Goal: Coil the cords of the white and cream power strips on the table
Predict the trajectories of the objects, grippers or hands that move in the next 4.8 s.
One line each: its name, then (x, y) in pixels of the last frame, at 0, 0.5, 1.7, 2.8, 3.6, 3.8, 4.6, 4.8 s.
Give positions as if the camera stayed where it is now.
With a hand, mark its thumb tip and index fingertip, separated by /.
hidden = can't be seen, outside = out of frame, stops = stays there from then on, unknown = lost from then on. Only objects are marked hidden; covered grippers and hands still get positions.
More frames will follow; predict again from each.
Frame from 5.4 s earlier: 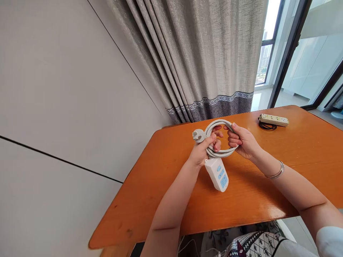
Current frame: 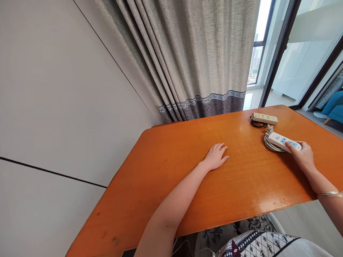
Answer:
right hand: (286, 142)/(293, 144) (287, 142)/(295, 140) (217, 168)/(210, 151) stops

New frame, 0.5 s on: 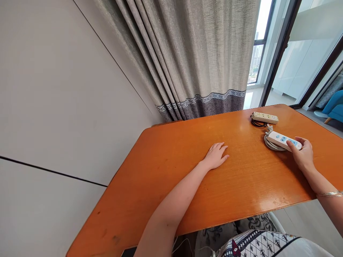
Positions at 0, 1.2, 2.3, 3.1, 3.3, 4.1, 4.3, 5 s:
right hand: (287, 141)/(295, 139) (217, 167)/(210, 151) (217, 167)/(210, 151) (217, 167)/(210, 151) (217, 167)/(210, 151) (217, 167)/(210, 151) (216, 167)/(210, 151) (264, 140)/(270, 130)

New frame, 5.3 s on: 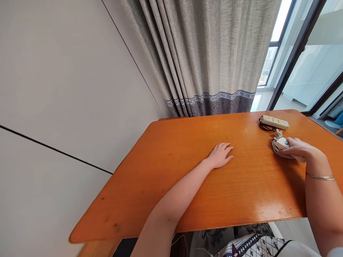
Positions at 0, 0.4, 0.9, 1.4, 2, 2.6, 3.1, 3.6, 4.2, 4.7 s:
white power strip with white cord: (289, 147) (269, 147) (258, 148) (265, 142) (270, 138) (283, 135) (281, 134) (285, 134) (282, 134) (277, 133)
left hand: (233, 156)/(233, 148) (237, 156)/(236, 147) (230, 140)/(227, 146) (171, 119)/(171, 126) (93, 130)/(112, 129) (168, 121)/(166, 120) (200, 146)/(198, 147) (146, 121)/(148, 130) (151, 132)/(154, 134) (195, 134)/(194, 133)
right hand: (276, 150)/(284, 146) (257, 146)/(263, 144) (248, 141)/(249, 144) (257, 133)/(257, 136) (262, 130)/(262, 130) (278, 125)/(280, 128) (276, 126)/(279, 126) (278, 126)/(284, 124) (276, 127)/(282, 124) (270, 131)/(278, 124)

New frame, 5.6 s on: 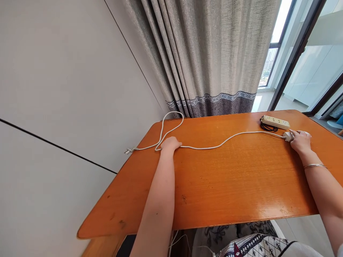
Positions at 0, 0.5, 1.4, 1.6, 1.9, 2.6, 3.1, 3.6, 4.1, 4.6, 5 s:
white power strip with white cord: (296, 136) (292, 135) (292, 135) (292, 135) (292, 135) (292, 135) (292, 135) (292, 135) (291, 136) (295, 135) (250, 138)
cream power strip with black cord: (276, 122) (274, 120) (247, 121) (246, 120) (270, 121) (298, 147) (298, 145) (305, 144) (305, 144) (306, 145) (266, 153)
left hand: (181, 144)/(177, 144) (186, 140)/(183, 141) (208, 134)/(207, 134) (218, 138)/(218, 134) (209, 127)/(199, 118) (152, 123)/(154, 117) (174, 131)/(174, 133) (214, 143)/(212, 133) (216, 155)/(215, 152) (220, 134)/(217, 138) (213, 128)/(209, 126)
right hand: (290, 138)/(286, 133) (274, 125)/(274, 117) (240, 121)/(246, 116) (237, 126)/(244, 114) (259, 127)/(267, 115) (298, 153)/(294, 145) (301, 144)/(291, 140) (233, 154)/(226, 136) (224, 145)/(221, 144) (215, 132)/(220, 137) (218, 34)/(222, 70)

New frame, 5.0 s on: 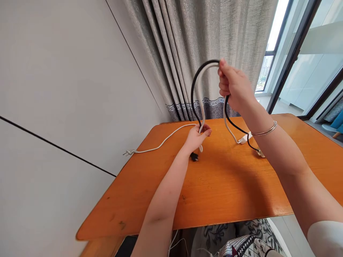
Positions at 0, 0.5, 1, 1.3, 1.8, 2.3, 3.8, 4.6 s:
white power strip with white cord: (247, 138) (221, 148) (224, 144) (209, 149) (204, 141) (200, 134) (220, 146) (218, 142)
cream power strip with black cord: (262, 153) (253, 155) (238, 158) (213, 169) (208, 159) (212, 146) (220, 153) (225, 146)
left hand: (213, 129)/(209, 128) (231, 145)/(234, 141) (224, 145)/(220, 149) (205, 134)/(206, 141) (191, 113)/(192, 127) (175, 114)/(182, 120) (232, 171)/(222, 141) (226, 148)/(228, 150)
right hand: (218, 48)/(222, 77) outside/(207, 24) outside/(271, 3) (283, 68)/(279, 72) (251, 113)/(255, 112) (236, 129)/(234, 126) (227, 135)/(222, 138) (225, 135)/(219, 126)

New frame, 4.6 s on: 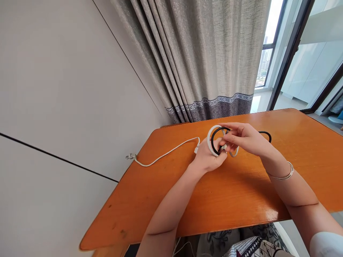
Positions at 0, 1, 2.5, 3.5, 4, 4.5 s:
white power strip with white cord: (215, 145) (221, 149) (213, 146) (219, 153) (221, 152) (226, 151)
cream power strip with black cord: (224, 148) (226, 154) (224, 166) (230, 172) (230, 173) (239, 178)
left hand: (224, 151)/(226, 153) (230, 160)/(224, 157) (206, 129)/(204, 134) (214, 138)/(215, 135) (211, 140)/(213, 143) (217, 142)/(218, 142)
right hand: (221, 138)/(214, 129) (221, 126)/(223, 132) (209, 141)/(208, 136) (221, 131)/(210, 129) (213, 146)/(207, 135) (219, 139)/(213, 129)

